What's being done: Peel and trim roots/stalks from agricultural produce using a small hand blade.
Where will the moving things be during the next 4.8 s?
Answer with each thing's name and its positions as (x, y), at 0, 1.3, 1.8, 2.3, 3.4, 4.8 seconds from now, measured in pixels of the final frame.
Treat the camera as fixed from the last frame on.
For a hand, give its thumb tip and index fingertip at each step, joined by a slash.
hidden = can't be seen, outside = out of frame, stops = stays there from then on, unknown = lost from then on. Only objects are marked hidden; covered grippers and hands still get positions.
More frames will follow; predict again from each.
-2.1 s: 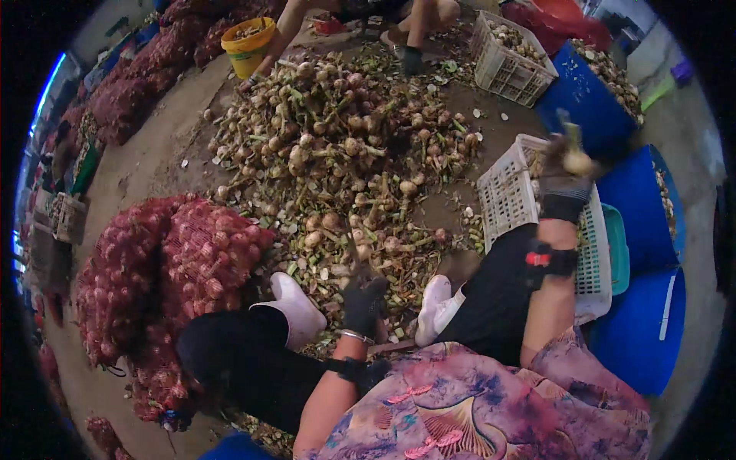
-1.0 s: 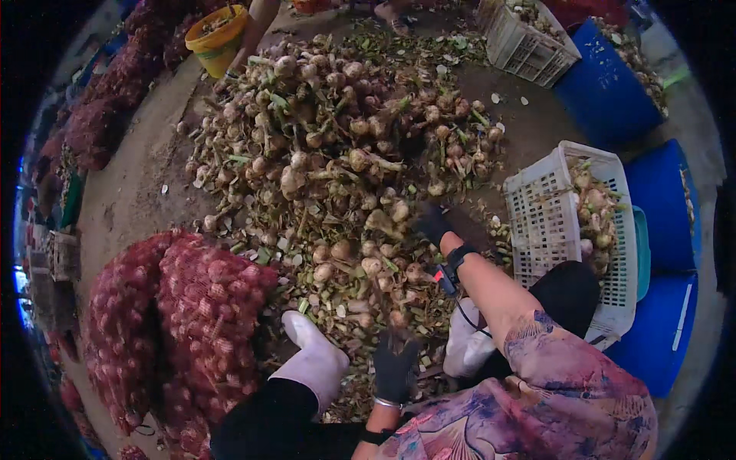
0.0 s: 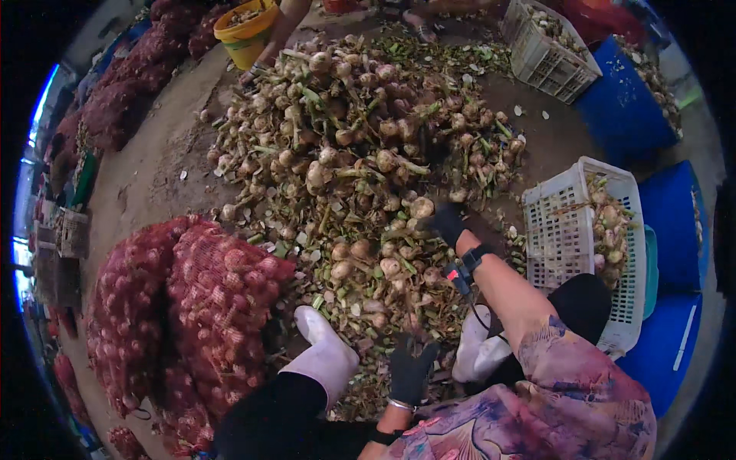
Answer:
small metal hand blade: (408, 308) (484, 352) (388, 310) (420, 315) (414, 307) (465, 322)
pale garlic bulb: (422, 208) (482, 421) outside (541, 455) (636, 268) hidden
pale garlic bulb: (412, 321) (412, 321) (412, 321) (412, 321) (412, 321) (440, 308)
left hand: (434, 346)/(422, 341) (444, 370)/(444, 360) (408, 338)/(404, 327) (443, 357)/(440, 352) (438, 336)/(428, 330) (445, 360)/(428, 344)
right hand: (414, 222)/(421, 196) (480, 376)/(474, 354) (497, 423)/(484, 386) (521, 354)/(507, 332) (629, 247)/(633, 229) (451, 335)/(439, 295)

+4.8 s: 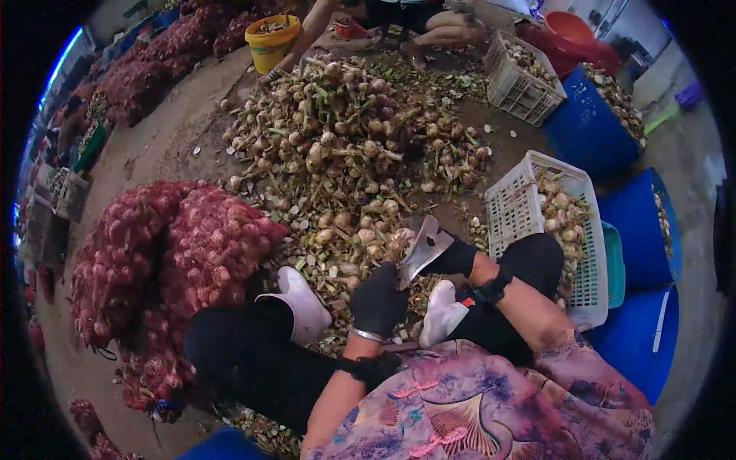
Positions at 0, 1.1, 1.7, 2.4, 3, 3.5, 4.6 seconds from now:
small metal hand blade: (423, 250) (371, 251) (418, 247) (354, 240) (302, 261) (307, 252) (439, 274)
pale garlic bulb: (403, 240) (451, 251) (449, 278) (574, 213) hidden hidden hidden
pale garlic bulb: hidden hidden hidden hidden (383, 282) (380, 277) (413, 259)
left hand: (408, 285)/(393, 270) (392, 281)/(386, 281) (423, 307)/(419, 298) (384, 272)/(381, 272) (340, 262)/(334, 264) (352, 262)/(343, 259) (408, 299)/(402, 287)
right hand: (413, 268)/(403, 237) (451, 279)/(448, 231) (451, 279)/(444, 282) (572, 214)/(576, 194) (394, 281)/(386, 273) (390, 280)/(380, 262) (431, 285)/(426, 255)

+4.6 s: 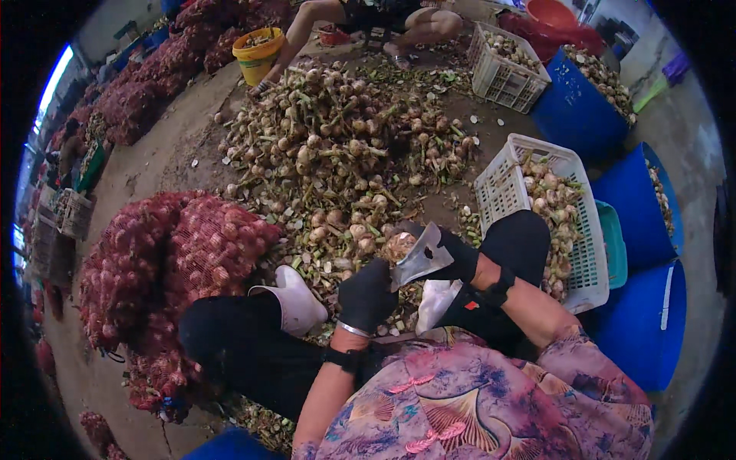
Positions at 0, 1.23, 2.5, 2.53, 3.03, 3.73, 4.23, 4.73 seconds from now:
small metal hand blade: (421, 256) (375, 229) (303, 241) (303, 241) (308, 236) (352, 231) (387, 235) (346, 219)
pale garlic bulb: (399, 246) (420, 217) hidden hidden hidden hidden hidden hidden
pale garlic bulb: (388, 228) (388, 228) (388, 228) (388, 228) (397, 232) (378, 193) (390, 208) (402, 226)
left hand: (392, 283)/(385, 271) (397, 270)/(393, 268) (345, 254)/(338, 255) (345, 254)/(338, 255) (350, 251)/(344, 252) (370, 253)/(362, 251) (386, 266)/(371, 258) (377, 253)/(375, 255)
right hand: (418, 271)/(411, 242) (426, 227)/(421, 202) (387, 269)/(393, 255) (388, 271)/(395, 257) (404, 233)/(410, 228) (391, 190)/(379, 198) (397, 244)/(397, 229) (407, 217)/(402, 201)

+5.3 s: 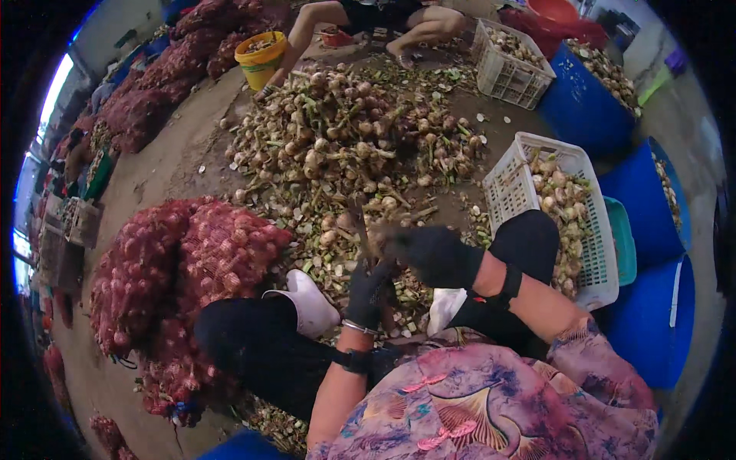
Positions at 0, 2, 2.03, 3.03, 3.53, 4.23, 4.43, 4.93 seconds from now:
small metal hand blade: (361, 230) (359, 241) (361, 239) (345, 241) (392, 229) (435, 249) (348, 243) (378, 225)
pale garlic bulb: (385, 240) (559, 172) (560, 174) hidden hidden hidden hidden hidden
pale garlic bulb: hidden (407, 218) (407, 218) (410, 229) (376, 213) (412, 242) (430, 272) (442, 219)
left hand: (393, 266)/(393, 257) (382, 260)/(376, 259) (381, 258)/(375, 258) (379, 266)/(373, 267) (389, 262)/(376, 254) (400, 278)/(398, 268) (351, 275)/(343, 271) (403, 272)/(397, 271)
right hand: (417, 256)/(395, 240) (543, 186)/(549, 165) (553, 179)/(561, 158) (422, 242)/(417, 221) (388, 234)/(382, 217) (429, 276)/(421, 245) (429, 293)/(419, 254) (425, 237)/(435, 194)

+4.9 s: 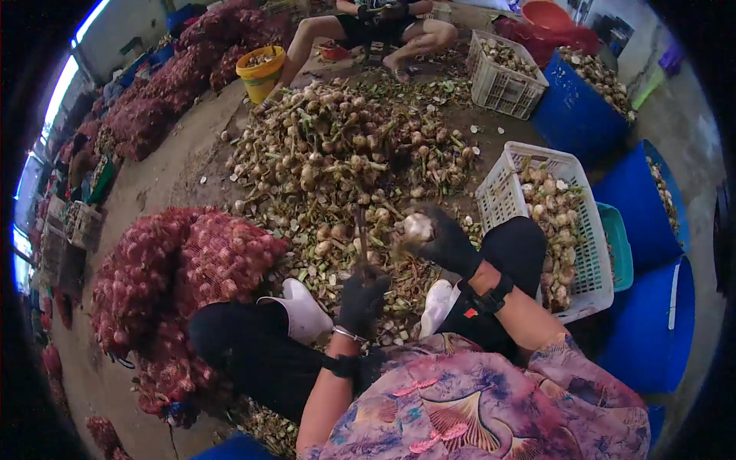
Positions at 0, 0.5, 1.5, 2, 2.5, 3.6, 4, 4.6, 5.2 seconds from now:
small metal hand blade: (362, 236) (362, 247) (344, 250) (349, 254) (377, 239) (424, 267) (370, 246) (360, 237) (379, 238)
pale garlic bulb: (419, 228) (400, 241) hidden hidden hidden hidden hidden hidden hidden
reddish garlic bulb: (441, 241) (441, 241) (441, 241) (435, 236) (378, 203) (389, 249) (407, 235) (394, 218) (395, 226)
left hand: (387, 281)/(382, 280) (381, 277)/(378, 274) (372, 277)/(368, 275) (381, 281)/(376, 283) (387, 273)/(373, 265) (388, 284)/(384, 271) (382, 275)/(376, 276) (385, 274)/(382, 273) (386, 278)/(383, 269)
right hand: (406, 246)/(416, 204) (401, 246)/(389, 242) (436, 252)/(439, 249) (432, 243)/(449, 246) (384, 219)/(387, 196) (414, 273)/(398, 239) (413, 265)/(409, 219) (404, 226)/(401, 213) (423, 220)/(414, 222)

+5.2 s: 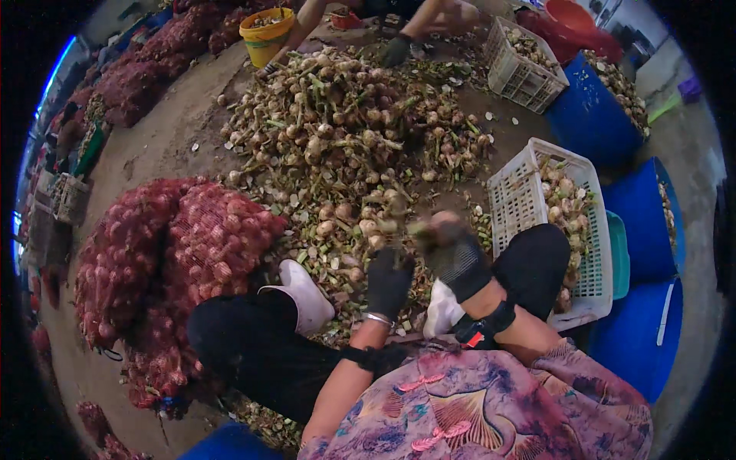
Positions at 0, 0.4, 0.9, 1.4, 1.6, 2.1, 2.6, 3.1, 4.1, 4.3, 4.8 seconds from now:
small metal hand blade: (399, 224) (358, 229) (343, 240) (344, 243) (340, 245) (336, 248) (336, 246) (346, 238) (384, 252) (434, 263) (424, 281)
left hand: (403, 268)/(400, 258) (393, 260)/(385, 256) (380, 263)/(374, 260) (384, 268)/(375, 265) (381, 266)/(372, 265) (377, 269)/(364, 266) (379, 266)/(370, 264) (387, 262)/(379, 261) (399, 271)/(394, 265) (432, 290)/(426, 279) (416, 300)/(407, 286)
right hand: (462, 216)/(450, 216) (591, 174)/(587, 163) (424, 225)/(430, 218) (413, 236)/(418, 227) (414, 208)/(420, 200) (393, 227)/(390, 224) (425, 208)/(430, 198) (437, 155)/(433, 142) (567, 160)/(559, 151) (615, 223)/(609, 217) (594, 273)/(593, 263)

